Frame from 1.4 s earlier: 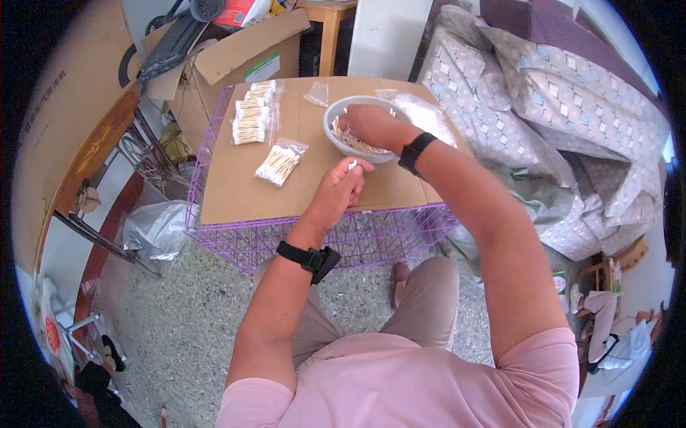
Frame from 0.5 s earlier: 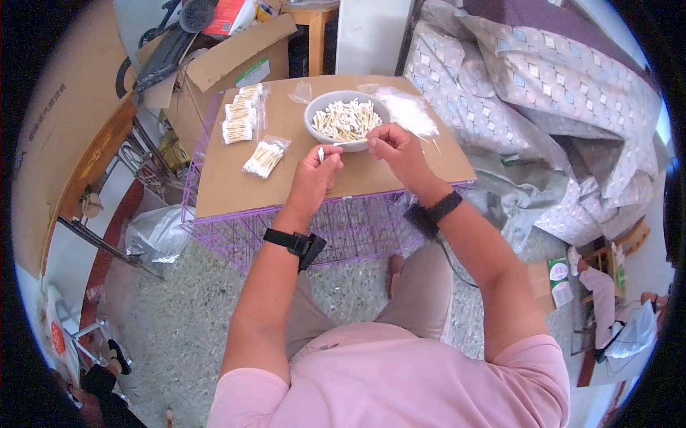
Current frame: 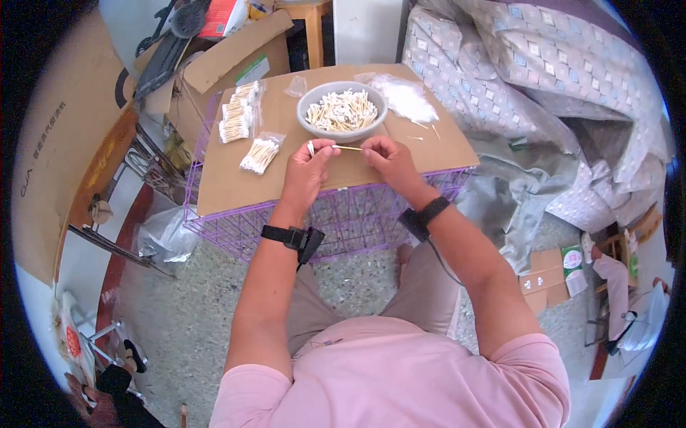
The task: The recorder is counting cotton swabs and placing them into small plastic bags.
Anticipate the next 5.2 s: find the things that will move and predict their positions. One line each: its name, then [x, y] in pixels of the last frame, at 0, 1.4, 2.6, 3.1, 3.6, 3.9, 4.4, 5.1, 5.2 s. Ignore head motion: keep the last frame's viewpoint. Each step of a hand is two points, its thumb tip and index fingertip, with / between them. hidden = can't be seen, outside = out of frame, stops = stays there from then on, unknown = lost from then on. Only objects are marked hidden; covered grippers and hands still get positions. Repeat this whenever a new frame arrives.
small bunch of cotton swabs: [311, 150] [324, 153] [341, 193] [340, 224] [357, 247] [353, 248] [364, 255] [295, 238] [293, 236]
wooden cotton swab: [349, 148] [352, 155] [381, 191] [397, 229] [379, 266] [376, 263] [375, 265] hidden hidden
left hand: [328, 148]/[331, 145] [343, 156]/[343, 153] [366, 197]/[368, 196] [353, 220]/[363, 223] [374, 250]/[381, 251] [375, 253]/[381, 251] [380, 260]/[387, 260] [296, 225]/[311, 231] [295, 227]/[308, 232]
right hand: [365, 152]/[365, 151] [360, 158]/[362, 159] [381, 191]/[380, 186] [400, 221]/[388, 232] [377, 267]/[373, 274] [380, 270]/[374, 274] [377, 277]/[381, 277] [396, 248]/[394, 254] [396, 243]/[395, 248]

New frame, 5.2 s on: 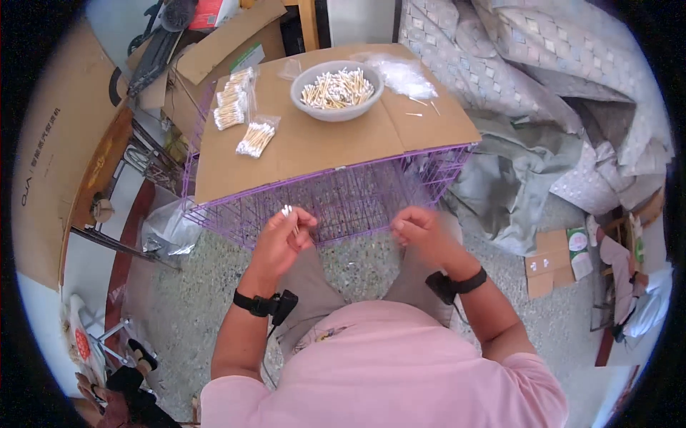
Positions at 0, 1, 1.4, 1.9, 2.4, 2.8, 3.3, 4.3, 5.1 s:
small bunch of cotton swabs: [292, 219] [302, 225] [303, 225] [302, 211] [333, 216] [331, 218] [330, 226] [351, 240] [361, 248]
wooden cotton swab: hidden hidden hidden [371, 164] [376, 208] [365, 224] [366, 226] [384, 228] [374, 253]
left hand: [293, 210]/[307, 214] [305, 227]/[315, 232] [307, 227]/[317, 234] [316, 212]/[327, 216] [352, 217]/[359, 223] [355, 219]/[356, 215] [357, 228]/[358, 224] [372, 241]/[375, 245] [376, 251]/[385, 255]
right hand: [397, 223]/[396, 228] [335, 102]/[325, 101] [333, 88]/[332, 87] [381, 158]/[379, 158] [385, 206]/[383, 204] [373, 230]/[370, 231] [372, 233]/[375, 228] [382, 237]/[379, 235] [376, 269]/[376, 260]

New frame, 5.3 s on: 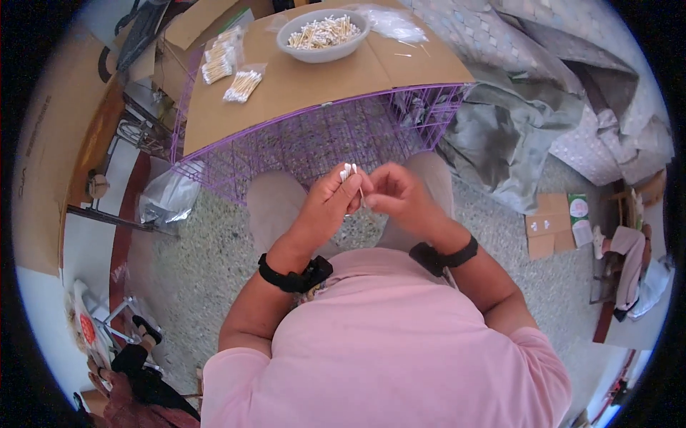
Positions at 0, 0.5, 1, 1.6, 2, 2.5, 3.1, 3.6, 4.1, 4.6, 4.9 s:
small clear plastic bag of cotton swabs: [244, 85] [244, 85] [244, 85] [244, 85] [244, 85] [244, 85] [251, 80] [269, 101] [266, 105] [265, 105] [271, 103]
small bunch of cotton swabs: [346, 174] [351, 182] [331, 185] [311, 162] [316, 150] [304, 133] [320, 74] [322, 82] [321, 83] [320, 84] [319, 77]
left hand: [358, 178]/[367, 190] [358, 184]/[368, 195] [339, 188]/[353, 198] [321, 166]/[327, 177] [326, 156]/[330, 170] [306, 140]/[314, 154] [250, 90]/[254, 86] [255, 102]/[259, 88] [267, 78]/[278, 75] [275, 82]/[277, 78] [278, 80]/[278, 76]
right hand: [369, 198]/[370, 187] [359, 203]/[340, 162] [342, 177]/[326, 164] [318, 162]/[311, 154] [316, 155]/[309, 147] [309, 130]/[308, 129] [336, 68]/[335, 70] [337, 77]/[336, 78] [337, 78]/[335, 79] [336, 78]/[334, 80] [335, 72]/[332, 73]

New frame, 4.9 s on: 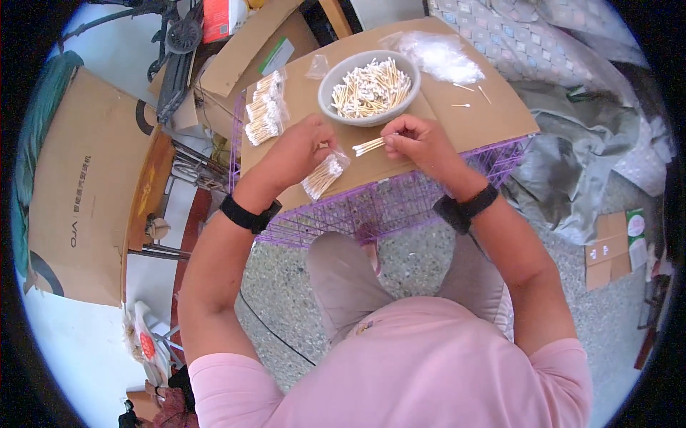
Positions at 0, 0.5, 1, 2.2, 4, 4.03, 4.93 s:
small clear plastic bag of cotton swabs: [325, 173] [333, 173] [350, 175] [349, 178] [327, 149] [327, 150] [315, 153]
left hand: [327, 149]/[327, 145] [334, 150]/[332, 144] [347, 151]/[344, 146] [331, 155]/[330, 154] [327, 158]/[322, 143] [327, 159]/[322, 144] [303, 147]/[309, 138]
right hand: [389, 139]/[386, 139] [377, 139]/[376, 137] [376, 145]/[373, 144] [360, 157]/[346, 149] [337, 153]/[333, 134] [337, 153]/[332, 135] [337, 148]/[336, 142]

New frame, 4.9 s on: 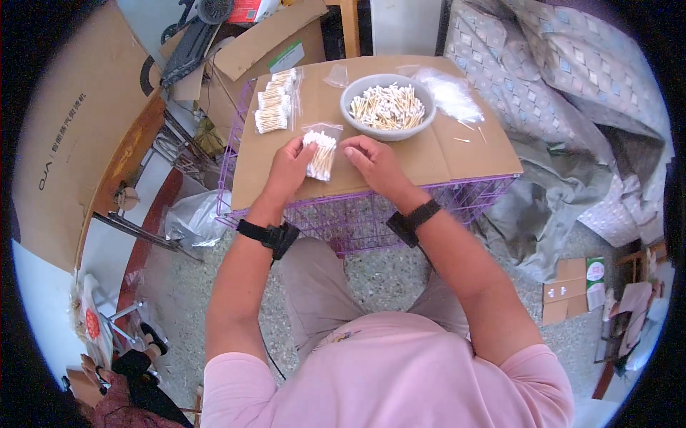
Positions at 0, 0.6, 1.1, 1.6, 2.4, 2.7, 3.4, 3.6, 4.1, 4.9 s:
small clear plastic bag of cotton swabs: [320, 153] [300, 145] [303, 152] stops
wooden cotton swab: hidden hidden hidden hidden hidden hidden [375, 151] [370, 153] [376, 154] [391, 153]
left hand: [313, 144]/[317, 138] [331, 159]/[329, 138] [350, 146]/[348, 138] [345, 148]/[348, 142] [349, 147]/[352, 145] [350, 147]/[354, 145] [356, 145]/[364, 140] [356, 145]/[364, 140] [364, 153]/[366, 149] [380, 165]/[380, 165]
right hand: [347, 153]/[345, 147] [350, 158]/[346, 154] [405, 159]/[400, 157] [399, 101]/[390, 95] [383, 97]/[385, 98] [397, 106]/[395, 105] [378, 160]/[377, 159] [376, 163]/[376, 161] [384, 161]/[385, 157] [392, 155]/[391, 151]

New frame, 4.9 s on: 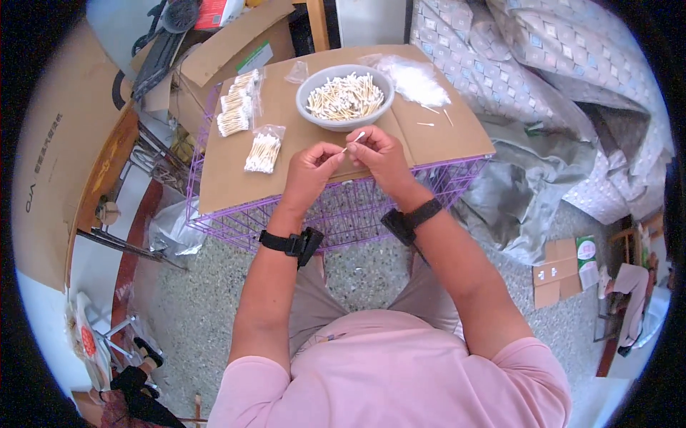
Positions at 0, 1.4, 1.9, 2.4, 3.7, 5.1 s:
wooden cotton swab: [352, 143] [327, 151] [328, 152] [328, 153] [331, 152] [340, 162]
left hand: [341, 157]/[341, 157] [318, 147]/[325, 145] [321, 147]/[329, 143] [320, 146]/[329, 143] [325, 148]/[335, 145] [340, 158]/[349, 161]
right hand: [351, 145]/[351, 142] [337, 161]/[335, 161] [336, 161]/[336, 160] [336, 165]/[334, 161] [337, 164]/[339, 161] [357, 150]/[354, 145]

